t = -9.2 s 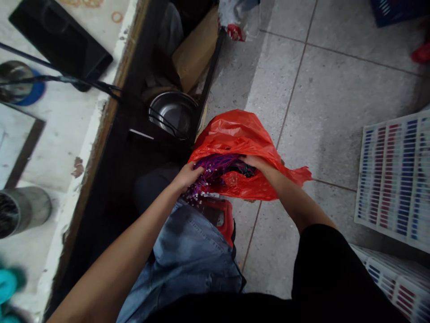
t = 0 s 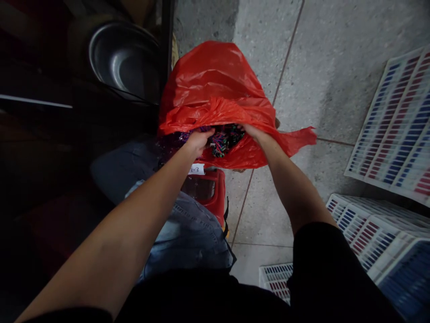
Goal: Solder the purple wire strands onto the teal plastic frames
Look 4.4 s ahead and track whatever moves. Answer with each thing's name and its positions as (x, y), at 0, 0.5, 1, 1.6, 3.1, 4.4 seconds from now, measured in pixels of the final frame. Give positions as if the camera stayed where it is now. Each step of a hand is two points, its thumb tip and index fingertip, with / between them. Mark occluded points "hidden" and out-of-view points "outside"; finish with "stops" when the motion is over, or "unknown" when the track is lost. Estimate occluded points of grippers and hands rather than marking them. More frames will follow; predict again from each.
red plastic bag: hidden hidden (218, 97) (222, 96) (237, 96) (237, 96)
bundle of purple wires: (205, 139) (205, 141) (199, 146) (193, 141) (194, 141) (185, 152)
left hand: (216, 128)/(214, 124) (216, 131)/(215, 132) (223, 152)/(223, 151) (156, 108)/(156, 86) (190, 128)/(191, 136) (173, 149)/(175, 150)

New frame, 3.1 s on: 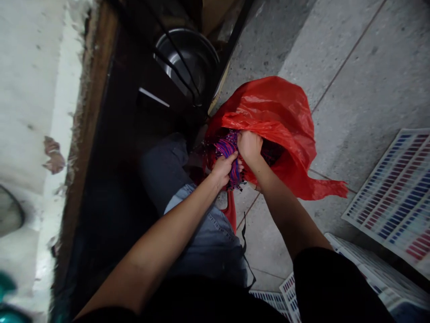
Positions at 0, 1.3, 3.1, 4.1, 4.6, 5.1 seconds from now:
bundle of purple wires: (228, 157) (218, 165) hidden outside hidden hidden
left hand: (239, 151)/(238, 158) (218, 165)/(221, 167) unknown
right hand: (240, 134)/(240, 137) (226, 141)/(228, 149) unknown

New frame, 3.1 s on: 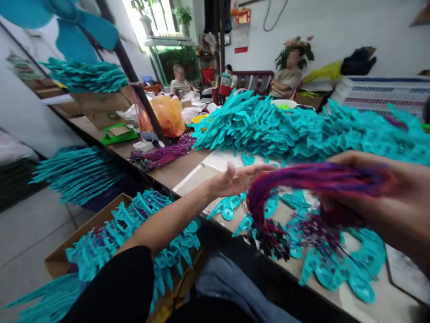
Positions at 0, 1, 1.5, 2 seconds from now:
left hand: (251, 166)/(278, 181) (150, 137)/(151, 135) unknown

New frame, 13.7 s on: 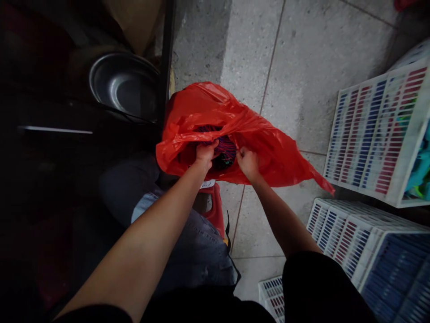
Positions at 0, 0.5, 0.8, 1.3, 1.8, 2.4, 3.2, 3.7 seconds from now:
red plastic bag: (228, 130) (238, 130) (244, 130) stops
bundle of purple wires: (220, 146) (223, 147) (223, 151) (221, 154) (222, 153) (210, 149) (210, 161) (170, 173)
bundle of purple wires: hidden hidden hidden (229, 137) (247, 119) (232, 141) (232, 141) (213, 137)
left hand: (219, 139)/(215, 138) (216, 140)/(213, 139) (223, 140)/(220, 138) (217, 144)/(216, 143) (217, 141)/(216, 142) (210, 150)/(211, 147) (211, 155)/(209, 151) (170, 126)/(176, 132)

